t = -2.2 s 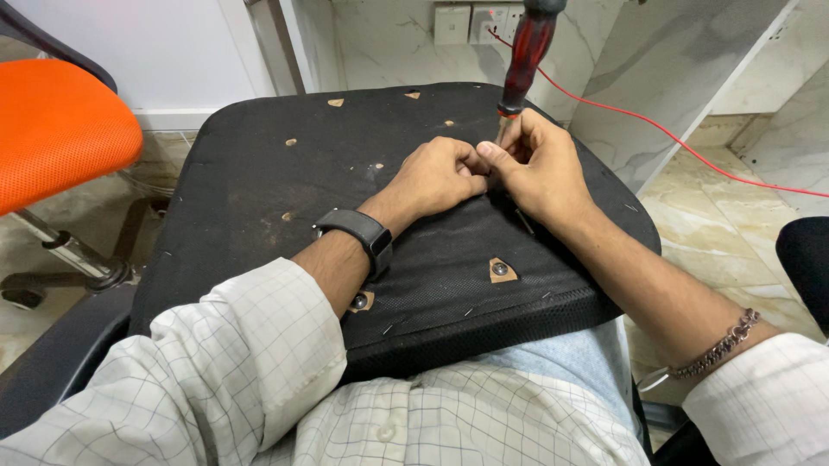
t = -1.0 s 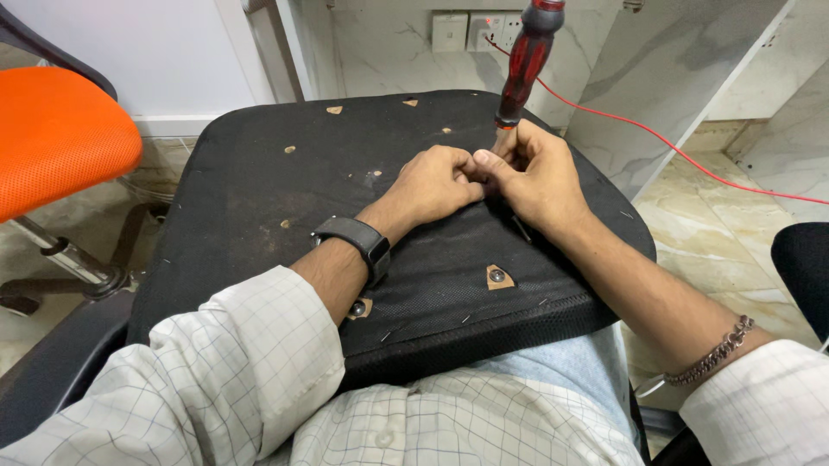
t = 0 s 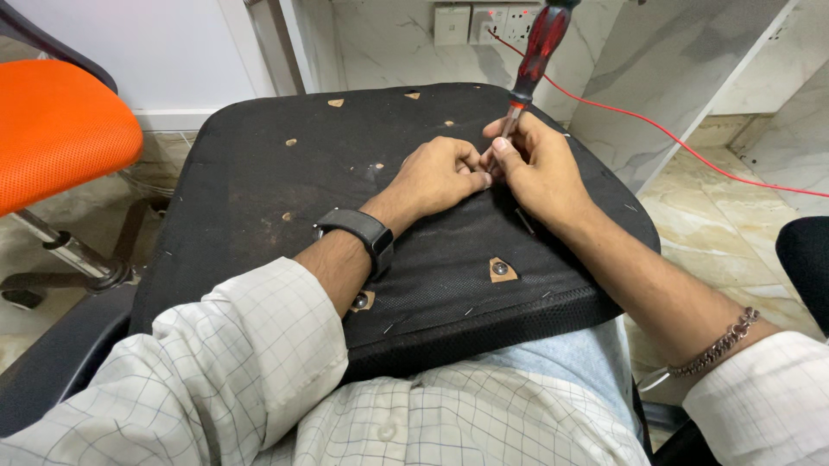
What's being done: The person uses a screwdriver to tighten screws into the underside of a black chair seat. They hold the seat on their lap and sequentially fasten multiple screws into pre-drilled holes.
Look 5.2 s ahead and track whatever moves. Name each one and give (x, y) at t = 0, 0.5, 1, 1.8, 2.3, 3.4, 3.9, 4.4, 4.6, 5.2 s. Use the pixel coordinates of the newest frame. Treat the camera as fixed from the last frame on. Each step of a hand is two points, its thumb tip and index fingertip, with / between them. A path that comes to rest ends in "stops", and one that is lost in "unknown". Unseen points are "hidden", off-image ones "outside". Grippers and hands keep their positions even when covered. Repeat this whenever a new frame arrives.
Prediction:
red and black screwdriver: (526, 82) (523, 82) (510, 87) (522, 85) (513, 81) (509, 86) (524, 87) stops
left hand: (486, 182)/(477, 180) (486, 183)/(478, 180) (483, 184)/(475, 178) (486, 185)/(479, 177) (486, 186)/(477, 183) (483, 187)/(478, 183) (487, 186)/(484, 176) (486, 184)/(479, 182) (482, 189)/(472, 170) (455, 185)/(446, 166)
right hand: (497, 141)/(488, 135) (497, 139)/(493, 140) (495, 142)/(489, 141) (491, 144)/(502, 144) (498, 139)/(495, 144) (489, 149)/(492, 152) (494, 143)/(503, 143) (495, 139)/(488, 138) (498, 142)/(498, 144) (501, 142)/(493, 149)

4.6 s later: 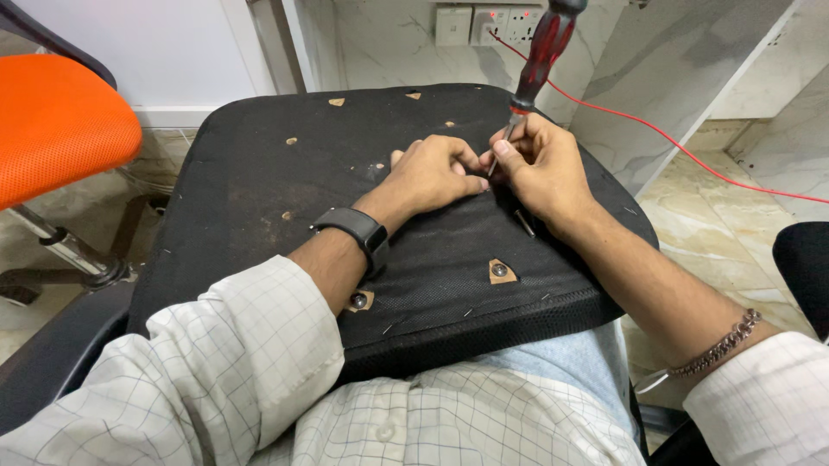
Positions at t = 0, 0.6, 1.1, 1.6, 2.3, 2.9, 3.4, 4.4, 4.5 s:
red and black screwdriver: (528, 85) (523, 84) (526, 83) (536, 89) (561, 67) (516, 122) (605, 100) (534, 73) (511, 78)
black chair seat: (395, 221) (395, 221) (395, 221) (395, 221) (428, 214) (447, 220) (460, 221) (530, 239) (535, 237)
dark metal screw: hidden (478, 180) (481, 174) (417, 171) (317, 168) (310, 187) (345, 191) (400, 184) (408, 184)
left hand: (482, 190)/(472, 171) (455, 186)/(446, 167) (477, 188)/(480, 173) (373, 142)/(362, 158) (320, 175)/(326, 164) (327, 200)/(293, 208) (355, 202)/(312, 204) (412, 202)/(423, 193) (419, 204)/(427, 193)
right hand: (498, 143)/(499, 145) (501, 143)/(494, 150) (493, 142)/(498, 147) (498, 149)/(506, 153) (527, 135)/(533, 133) (554, 159)/(560, 173) (624, 139)/(611, 164) (476, 115)/(471, 134) (458, 118)/(451, 139)

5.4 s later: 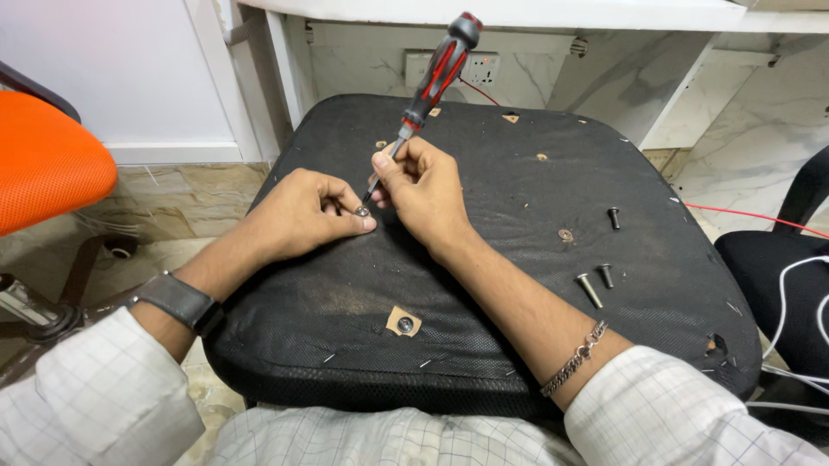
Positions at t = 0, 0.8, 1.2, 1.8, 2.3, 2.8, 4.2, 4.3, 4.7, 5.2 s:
red and black screwdriver: (418, 109) (407, 102) (412, 97) (405, 108) (396, 109) (396, 107) (405, 120) (401, 119) (404, 121) (392, 118)
left hand: (368, 228)/(354, 228) (370, 223)/(357, 222) (373, 220)/(363, 214) (374, 224)/(363, 221) (375, 219)/(363, 215) (377, 223)/(362, 224) (369, 213)/(364, 215) (369, 212)/(365, 212) (367, 216)/(363, 215) (366, 219)/(361, 215)
right hand: (379, 157)/(379, 166) (374, 158)/(376, 166) (381, 153)/(385, 163) (371, 162)/(377, 170) (369, 163)/(374, 172) (370, 167)/(376, 174) (378, 168)/(368, 179) (375, 168)/(368, 180) (372, 169)/(368, 182) (365, 174)/(368, 178)

